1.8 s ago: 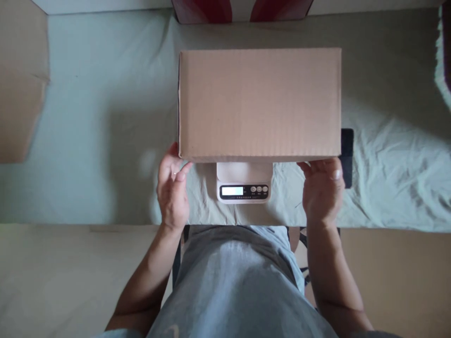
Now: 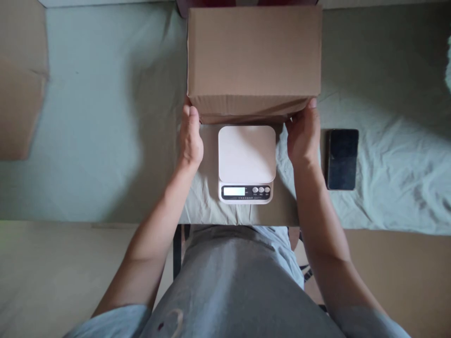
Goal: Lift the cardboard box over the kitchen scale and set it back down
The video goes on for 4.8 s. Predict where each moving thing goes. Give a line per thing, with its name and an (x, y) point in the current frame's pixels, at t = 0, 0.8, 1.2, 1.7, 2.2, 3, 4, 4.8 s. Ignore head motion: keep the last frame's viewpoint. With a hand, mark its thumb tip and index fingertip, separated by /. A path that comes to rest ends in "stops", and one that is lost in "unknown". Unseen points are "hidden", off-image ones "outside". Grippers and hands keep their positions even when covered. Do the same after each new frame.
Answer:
brown cardboard box: (254, 62) (264, 100) (261, 108) (261, 106) (263, 104) (260, 59) (264, 46) (262, 116)
left hand: (186, 111)/(198, 98) (182, 172)/(192, 172) (182, 174)/(194, 174) (179, 169)/(187, 164) (180, 177)/(191, 166) (194, 117)/(197, 100) (175, 101)/(185, 86) (186, 176)/(183, 159)
right hand: (317, 99)/(295, 91) (333, 167)/(320, 148) (329, 171)/(309, 163) (320, 168)/(305, 162) (329, 176)/(312, 158) (312, 116)/(297, 105) (344, 100)/(314, 95) (333, 181)/(315, 156)

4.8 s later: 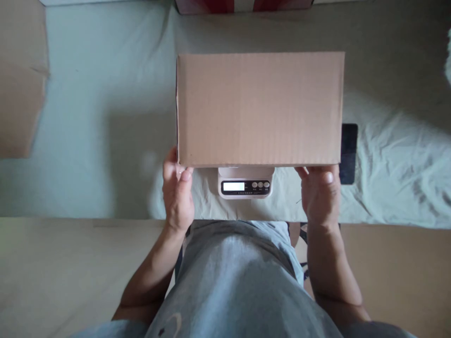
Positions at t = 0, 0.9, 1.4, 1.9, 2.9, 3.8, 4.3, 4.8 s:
brown cardboard box: (260, 110) (260, 109) (269, 50) (254, 58) (267, 78) (260, 100) (260, 98) (267, 49)
left hand: (186, 171)/(183, 153) (174, 171)/(179, 158) (183, 116)/(184, 101) (184, 112)/(186, 105) (179, 152)/(187, 154) (182, 159)/(184, 157) (177, 165)/(188, 157) (191, 100)/(188, 89)
right hand: (330, 172)/(313, 149) (338, 171)/(324, 152) (340, 120)/(321, 99) (322, 102)/(299, 101) (362, 143)/(333, 127) (324, 158)/(308, 150) (349, 166)/(317, 145) (344, 100)/(315, 91)

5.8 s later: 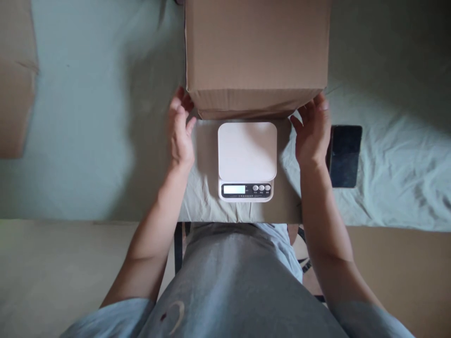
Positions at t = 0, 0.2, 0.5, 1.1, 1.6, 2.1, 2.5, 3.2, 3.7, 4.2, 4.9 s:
brown cardboard box: (257, 53) (259, 47) (281, 58) (266, 112) (266, 112) (266, 111) (285, 77) (261, 56) (258, 60) (257, 58) (269, 84)
left hand: (180, 109)/(184, 91) (182, 101)/(188, 80) (177, 136)/(190, 115) (185, 182)/(196, 169) (179, 179)/(181, 157) (180, 181)/(181, 157) (178, 150)/(184, 120) (195, 100)/(190, 81) (170, 106)/(177, 96) (185, 101)/(193, 84) (179, 161)/(190, 144)
right hand: (324, 102)/(308, 88) (328, 95)/(308, 82) (373, 132)/(340, 112) (337, 185)/(318, 158) (346, 180)/(325, 157) (346, 182)/(322, 160) (381, 152)/(349, 123) (318, 100)/(308, 91) (332, 102)/(308, 93) (326, 93)/(306, 82) (354, 159)/(324, 135)

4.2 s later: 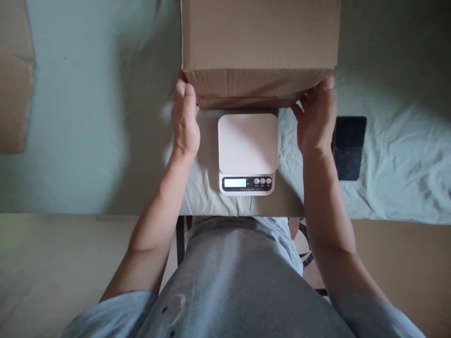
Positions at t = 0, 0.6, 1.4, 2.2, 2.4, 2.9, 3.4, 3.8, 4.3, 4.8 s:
brown cardboard box: (259, 42) (271, 68) (265, 71) (275, 23) (275, 91) (263, 114) (263, 114) (265, 112) outside (259, 45)
left hand: (183, 89)/(191, 73) (178, 150)/(188, 133) (175, 152)/(174, 127) (178, 85)/(182, 63) (150, 126)/(181, 114) (174, 151)/(183, 138) (164, 154)/(170, 138) (182, 174)/(179, 148) (159, 96)/(159, 48) unknown
right hand: (331, 77)/(310, 68) (360, 145)/(328, 123) (350, 149)/(325, 126) (384, 76)/(339, 67) (411, 133)/(349, 108) (358, 170)/(327, 138) (382, 164)/(335, 137) (368, 179)/(345, 140) (426, 82)/(375, 43) (346, 82)/(312, 71)

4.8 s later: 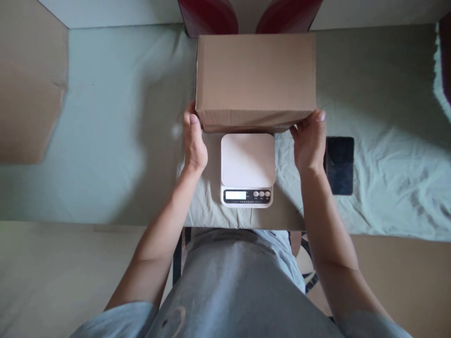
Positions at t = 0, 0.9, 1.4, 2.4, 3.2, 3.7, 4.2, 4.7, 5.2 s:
brown cardboard box: (256, 81) (263, 63) (269, 114) (262, 123) (273, 102) (270, 72) (258, 79) (258, 79) (280, 84)
right hand: (327, 112)/(301, 101) (341, 98)/(307, 94) (358, 166)/(330, 140) (345, 167)/(313, 154) (369, 169)/(337, 145) (338, 106)/(320, 91) (325, 106)/(302, 98) (323, 112)/(302, 107) (371, 142)/(335, 131)

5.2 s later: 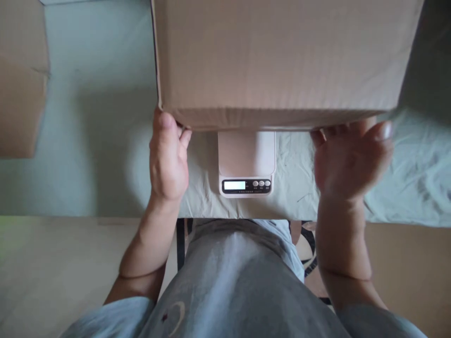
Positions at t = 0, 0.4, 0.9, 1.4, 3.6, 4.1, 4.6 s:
brown cardboard box: (282, 53) (265, 100) (261, 105) (261, 103) (255, 64) (278, 81) (265, 95)
left hand: (161, 113)/(183, 94) (173, 166)/(188, 139) (171, 167)/(190, 151) (171, 166)/(186, 154) unknown
right hand: (387, 118)/(345, 108) (349, 169)/(317, 152) (346, 167)/(312, 148) (338, 163)/(304, 156) (318, 90)/(301, 82) (367, 140)/(335, 125) (338, 167)/(320, 143)

